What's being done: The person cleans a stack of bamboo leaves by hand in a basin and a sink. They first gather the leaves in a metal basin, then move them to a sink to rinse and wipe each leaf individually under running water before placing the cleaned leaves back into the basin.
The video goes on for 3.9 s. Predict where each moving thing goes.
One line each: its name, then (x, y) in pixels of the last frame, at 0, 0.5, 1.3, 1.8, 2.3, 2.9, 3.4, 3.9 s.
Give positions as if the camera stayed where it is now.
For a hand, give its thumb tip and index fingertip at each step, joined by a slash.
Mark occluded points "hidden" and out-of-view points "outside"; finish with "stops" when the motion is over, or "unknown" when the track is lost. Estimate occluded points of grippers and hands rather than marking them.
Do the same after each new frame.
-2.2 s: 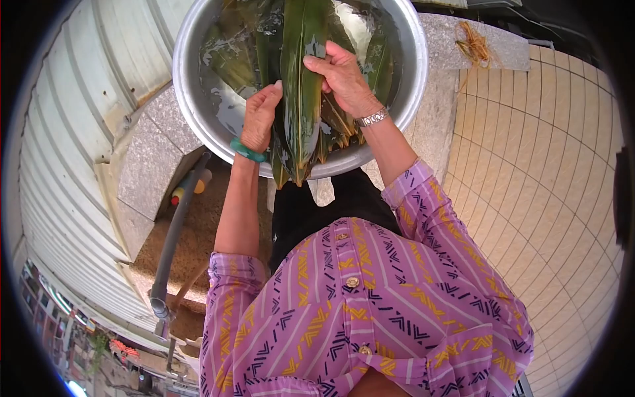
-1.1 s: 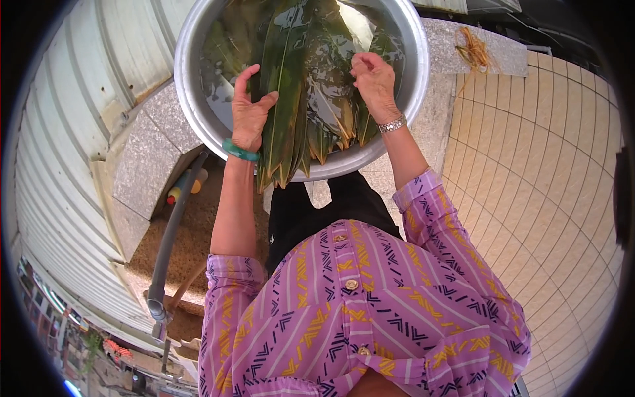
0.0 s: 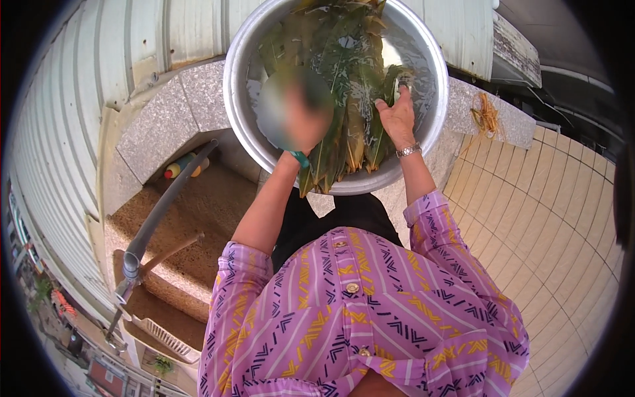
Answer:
bunch of bamboo leaves: (335, 87) (323, 87) (233, 70) stops
metal faucet lever handle: hidden (118, 357) (94, 346) (82, 340) (78, 339) (73, 337) stops
left hand: (326, 103)/(312, 81) (319, 135)/(303, 117) (186, 363)/(183, 363) (199, 374)/(197, 373) (155, 357)/(152, 356) (156, 347)/(154, 347) stops
right hand: (379, 103)/(397, 92) (357, 85)/(358, 69) (92, 321)/(87, 308) (76, 336)/(70, 330) (68, 330)/(65, 324) (78, 277)/(84, 275) (88, 276)/(90, 277) (86, 266)/(91, 263)

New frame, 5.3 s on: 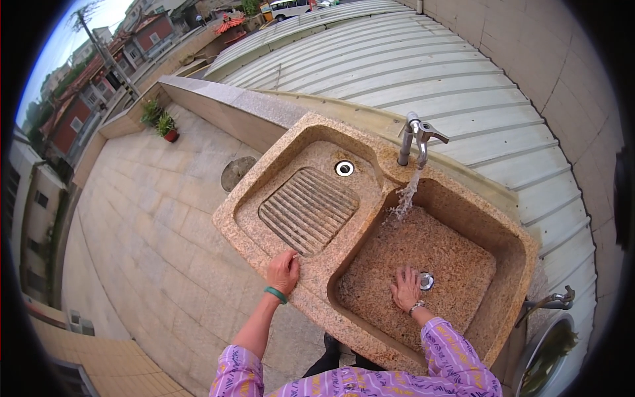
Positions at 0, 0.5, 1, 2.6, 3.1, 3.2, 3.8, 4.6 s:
left hand: (296, 259)/(296, 254) (288, 258)/(289, 253) (291, 255)/(292, 249) (290, 252)/(291, 246) (283, 253)/(284, 246) (284, 253)/(286, 246) stops
right hand: (395, 287)/(402, 269) (436, 242)/(449, 228) (419, 237)/(430, 221) (426, 275)/(432, 279) (462, 264)/(477, 252) (466, 279)/(485, 269) (442, 265)/(459, 253) (451, 294)/(476, 285)

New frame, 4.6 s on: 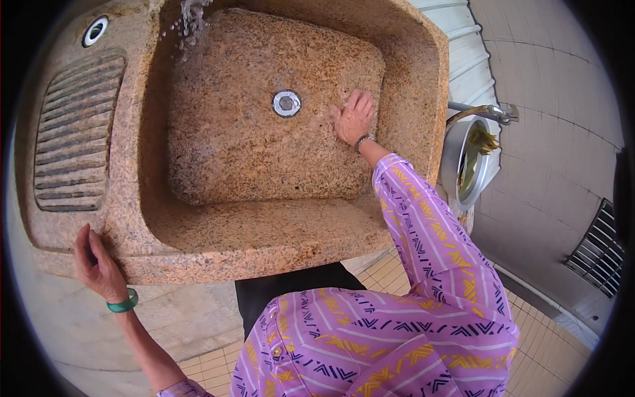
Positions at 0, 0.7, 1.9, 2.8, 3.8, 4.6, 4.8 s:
right hand: (329, 110)/(359, 90) (279, 57)/(295, 28) (202, 107)/(203, 77) (173, 221)/(175, 209) (314, 67)/(330, 46) (287, 108)/(291, 107) (289, 105)/(293, 104)

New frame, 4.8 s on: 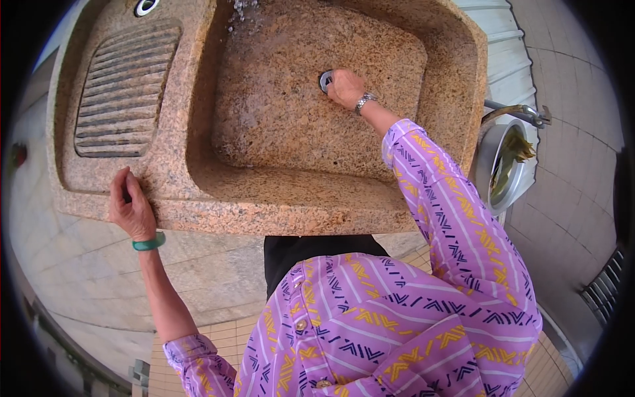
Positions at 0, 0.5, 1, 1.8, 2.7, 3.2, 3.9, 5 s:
bunch of bamboo leaves: (510, 161) (510, 161) (510, 161) (510, 161) (510, 161) (510, 161) (493, 158) (502, 152)
left hand: (129, 176)/(128, 169) (128, 175)/(127, 169) (145, 160)/(140, 156) unknown
right hand: (333, 85)/(337, 85) (328, 83)/(333, 80) (338, 111)/(335, 94) (398, 191)/(398, 188) (433, 231)/(427, 221) (486, 216)/(484, 211) (495, 174)/(483, 169) (493, 158)/(485, 148)

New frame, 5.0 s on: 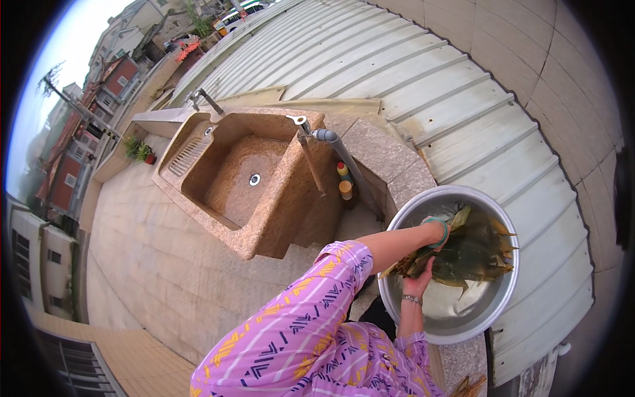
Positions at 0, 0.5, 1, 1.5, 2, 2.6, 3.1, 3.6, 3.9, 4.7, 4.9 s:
bunch of bamboo leaves: (461, 250) (437, 245) (315, 202) (222, 176) (232, 187) (253, 178) (244, 180) stops
left hand: (436, 252)/(441, 233) (421, 247)/(429, 239) (279, 196)/(294, 175) (210, 183)/(215, 174) (214, 185)/(222, 179) (234, 178)/(236, 157) (240, 163)/(242, 160) (295, 210)/(301, 205) (364, 227)/(368, 219) (391, 226)/(389, 233) (391, 227)/(388, 235)
right hand: (434, 257)/(424, 248) (406, 253)/(396, 242) (312, 200)/(315, 189) (220, 186)/(225, 185) (221, 193)/(228, 194) (232, 178)/(239, 182) (312, 261)/(311, 258) (391, 328)/(387, 321) (450, 348)/(447, 346) (505, 288)/(504, 291) (502, 297)/(502, 300)

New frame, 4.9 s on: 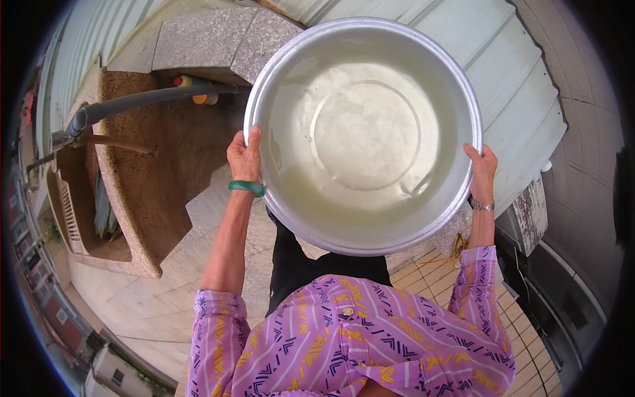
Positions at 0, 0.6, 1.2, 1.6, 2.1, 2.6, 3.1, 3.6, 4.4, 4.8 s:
round metal basin: (363, 136) (300, 215) (184, 311) (154, 309) (158, 343) (188, 392) (183, 374) (173, 343) stops
left hand: (256, 126)/(262, 137) (187, 211)/(196, 208) (119, 329)/(122, 325) (124, 340)/(124, 334) (136, 363)/(133, 357) (150, 395)/(148, 391) (141, 374)/(140, 369) (131, 350)/(129, 342) (132, 350)/(129, 343) (133, 354)/(132, 346)
right hand: (467, 146)/(467, 148) (462, 187)/(460, 180) (269, 296)/(278, 271) (154, 271)/(159, 256) (151, 344)/(147, 331) outside outside (176, 367)/(182, 354) (157, 351)/(166, 341) (147, 348)/(156, 335)

